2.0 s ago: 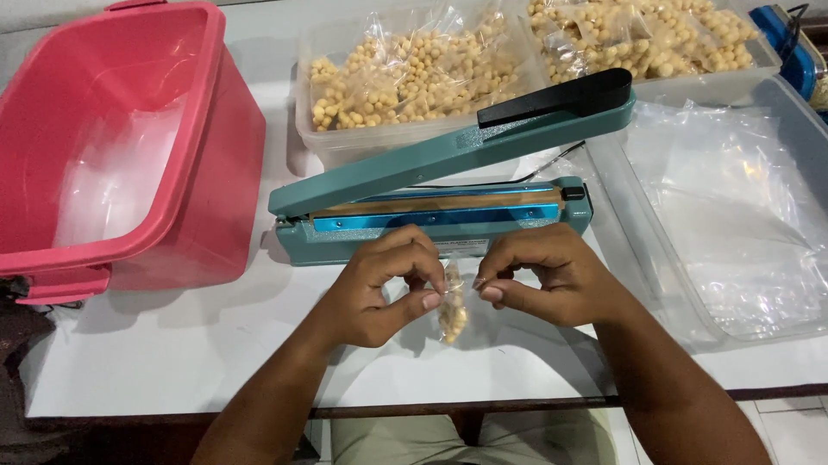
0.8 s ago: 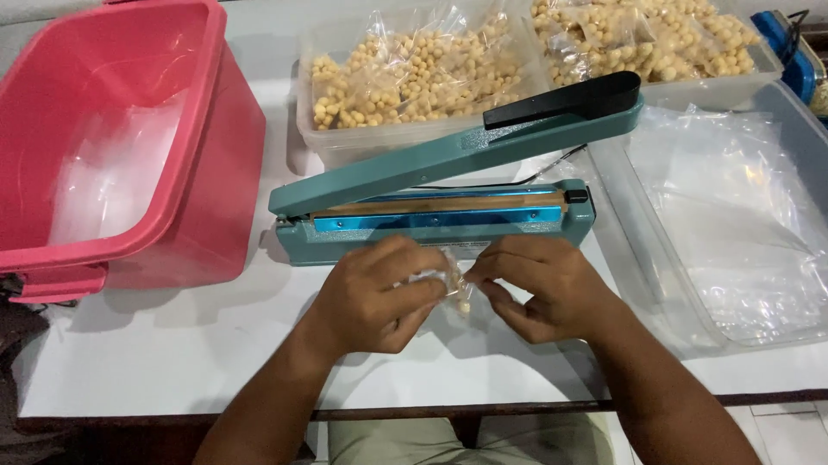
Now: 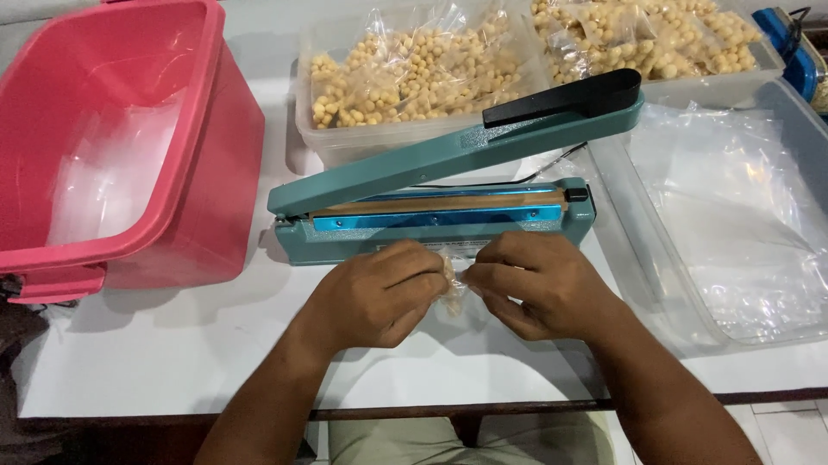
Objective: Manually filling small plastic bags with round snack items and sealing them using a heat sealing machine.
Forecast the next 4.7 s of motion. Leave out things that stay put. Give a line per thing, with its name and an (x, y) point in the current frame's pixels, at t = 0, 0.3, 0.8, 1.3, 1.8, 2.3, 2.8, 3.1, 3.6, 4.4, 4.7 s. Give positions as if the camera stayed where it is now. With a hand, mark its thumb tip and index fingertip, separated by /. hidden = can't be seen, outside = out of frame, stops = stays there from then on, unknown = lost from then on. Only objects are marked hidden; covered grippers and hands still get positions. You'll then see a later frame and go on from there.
small clear bag of round snacks: (452, 284) (448, 289) (446, 275) (450, 309) (453, 317) (457, 311) (477, 303) (473, 299) (466, 258) (563, 275) (740, 113)
left hand: (442, 287)/(443, 293) (441, 286)/(444, 290) (435, 281)/(442, 279) (440, 291)/(449, 293) (439, 295)/(443, 301) (446, 300)/(440, 300) (449, 304)/(459, 246) (468, 305)/(458, 283) (467, 279)/(453, 258) (467, 296)/(464, 255) (479, 313)/(471, 268)
right hand: (471, 280)/(459, 282) (470, 275)/(458, 275) (472, 270)/(462, 268) (474, 278)/(458, 283) (478, 291)/(470, 293) (476, 285)/(480, 294) (494, 285)/(488, 297) (531, 279)/(504, 265) (477, 274)/(482, 256) (580, 287)/(585, 269) (757, 109)/(766, 96)

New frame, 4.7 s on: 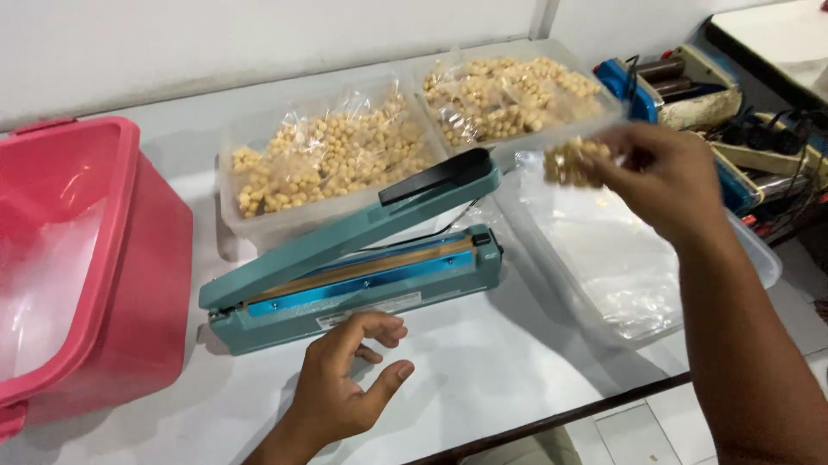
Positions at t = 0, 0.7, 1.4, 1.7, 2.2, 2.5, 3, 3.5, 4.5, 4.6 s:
small clear bag of round snacks: (574, 163) (521, 106) hidden hidden hidden hidden hidden hidden hidden hidden
small clear bag of round snacks: hidden hidden (235, 161) (242, 159) (227, 128) (266, 123) (415, 331) (413, 293) (409, 298) (406, 297)
left hand: (410, 365)/(397, 325) (405, 359)/(397, 327) (191, 170)/(224, 142) (207, 164)/(240, 144) (200, 114)/(218, 107) (222, 102)/(246, 94) (403, 307)/(413, 285) (419, 340)/(381, 284) (411, 330)/(394, 301) (410, 328)/(393, 299)
right hand: (583, 159)/(587, 148) (511, 117)/(523, 87) (456, 363)/(447, 361) (456, 367)/(450, 364) (454, 358)/(446, 349) (443, 344)/(432, 321) (422, 347)/(403, 308) (421, 317)/(419, 267) (417, 334)/(421, 271) (417, 335)/(418, 271)

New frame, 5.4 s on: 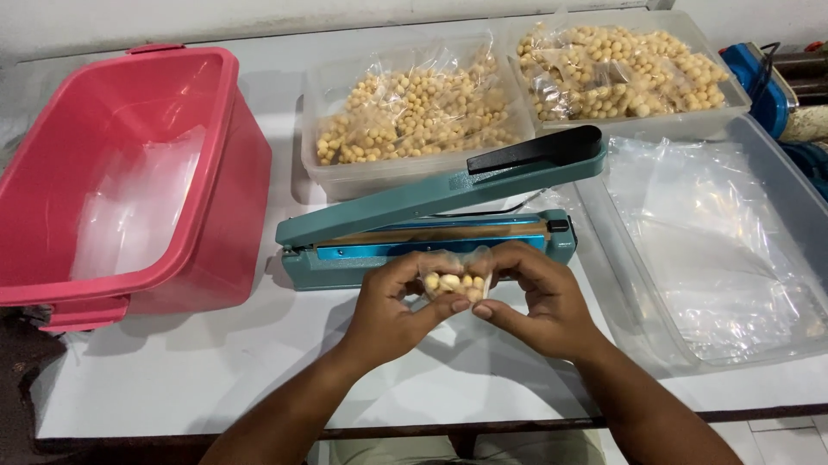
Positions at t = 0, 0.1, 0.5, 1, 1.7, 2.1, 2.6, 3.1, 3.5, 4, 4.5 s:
small clear bag of round snacks: (455, 279) (458, 280) (460, 283) (468, 279) (468, 286) (471, 289) (464, 289) (470, 285) (466, 281) stops
left hand: (466, 301)/(455, 266) (471, 304)/(461, 268) (465, 296)/(460, 271) (444, 274)/(448, 270) (459, 291)/(451, 276) (458, 288)/(455, 277) (453, 281)/(452, 272) (460, 288)/(455, 272) (450, 281)/(451, 270) (444, 275)/(447, 279) (439, 275)/(436, 285)
right hand: (473, 305)/(475, 268) (476, 303)/(478, 271) (484, 290)/(487, 276) (501, 271)/(491, 266) (490, 281)/(490, 276) (491, 283)/(492, 277) (486, 288)/(479, 280) (489, 279)/(481, 270) (486, 281)/(481, 269) (494, 277)/(489, 278) (491, 277)/(491, 285)

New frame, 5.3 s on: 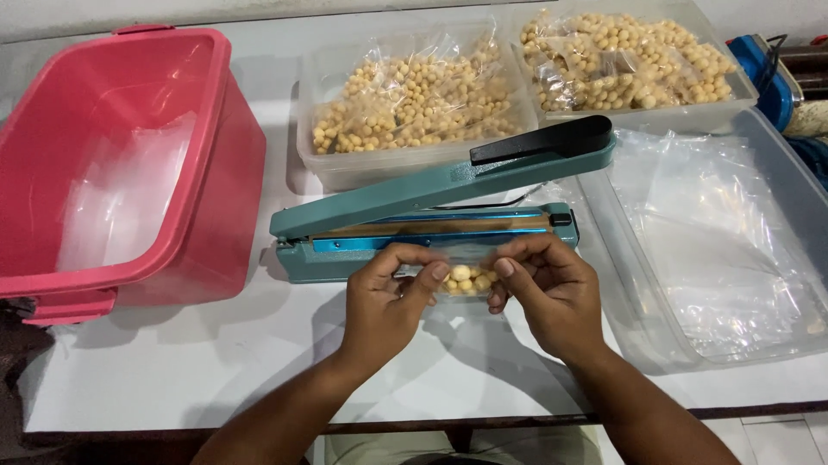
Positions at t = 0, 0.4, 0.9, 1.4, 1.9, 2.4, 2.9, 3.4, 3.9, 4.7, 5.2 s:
small clear bag of round snacks: (467, 274) (467, 269) (467, 271) (464, 270) (464, 276) (462, 285) (466, 286) (477, 289) (468, 296) (453, 280) (446, 279)
left hand: (441, 268)/(440, 260) (441, 264)/(439, 257) (435, 263)/(439, 254) (433, 260)/(436, 251) (430, 264)/(434, 260) (426, 264)/(431, 268) (429, 261)/(429, 271) (482, 342)/(466, 269) (473, 322)/(465, 290) (462, 308)/(450, 266) (438, 284)/(439, 271)
right hand: (502, 262)/(497, 253) (502, 267)/(496, 256) (505, 262)/(498, 253) (502, 263)/(495, 253) (502, 262)/(499, 259) (508, 260)/(503, 266) (507, 256)/(504, 262) (524, 251)/(519, 259) (515, 250)/(512, 260) (481, 276)/(483, 272) (456, 303)/(466, 272)

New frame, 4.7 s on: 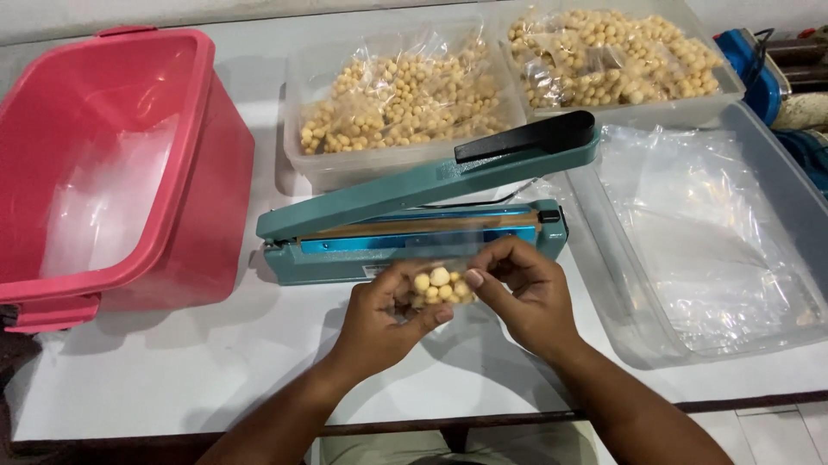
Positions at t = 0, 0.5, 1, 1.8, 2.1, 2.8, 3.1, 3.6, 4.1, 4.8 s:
left hand: (450, 307)/(438, 266) (426, 284)/(427, 270) (434, 291)/(434, 271) (432, 286)/(431, 276) (426, 279)/(431, 272) (412, 270)/(420, 270) (402, 270)/(409, 284) (402, 270)/(406, 291) (457, 315)/(442, 283) (450, 311)/(437, 279)
right hand: (469, 274)/(471, 271) (444, 303)/(453, 271) (450, 294)/(455, 278) (444, 300)/(450, 282) (458, 285)/(459, 276) (458, 276)/(457, 271) (461, 271)/(459, 276) (471, 263)/(471, 280) (478, 262)/(478, 278) (472, 259)/(472, 273)

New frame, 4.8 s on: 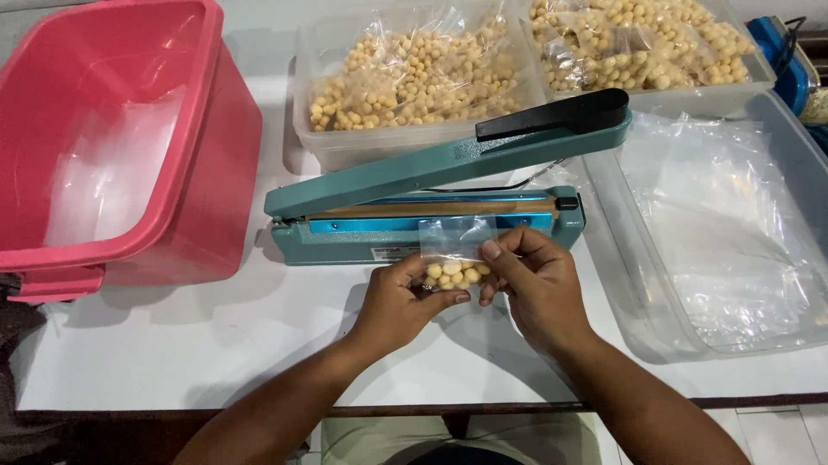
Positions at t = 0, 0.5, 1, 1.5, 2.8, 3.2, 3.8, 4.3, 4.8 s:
small clear bag of round snacks: (455, 262) (465, 265) (457, 254) (432, 238) (421, 232) (422, 233) (423, 236) (424, 237) (425, 243)
teal heat sealer with black handle: (439, 181) (439, 181) (439, 181) (439, 181) (421, 204) (425, 210) (423, 215) stops
left hand: (461, 296)/(449, 264) (465, 302)/(452, 272) (466, 290)/(455, 264) (448, 261)/(439, 260) (434, 253)/(436, 252) (434, 251)/(436, 250) (434, 250)/(435, 249) (434, 251)/(434, 251) (455, 341)/(401, 354)
right hand: (488, 243)/(487, 258) (503, 239)/(503, 250) (513, 231)/(517, 230) (518, 230)/(523, 220) (469, 168)/(519, 81) (476, 180)/(527, 115) (472, 197)/(514, 132) (471, 200)/(514, 142) (473, 198)/(514, 146)

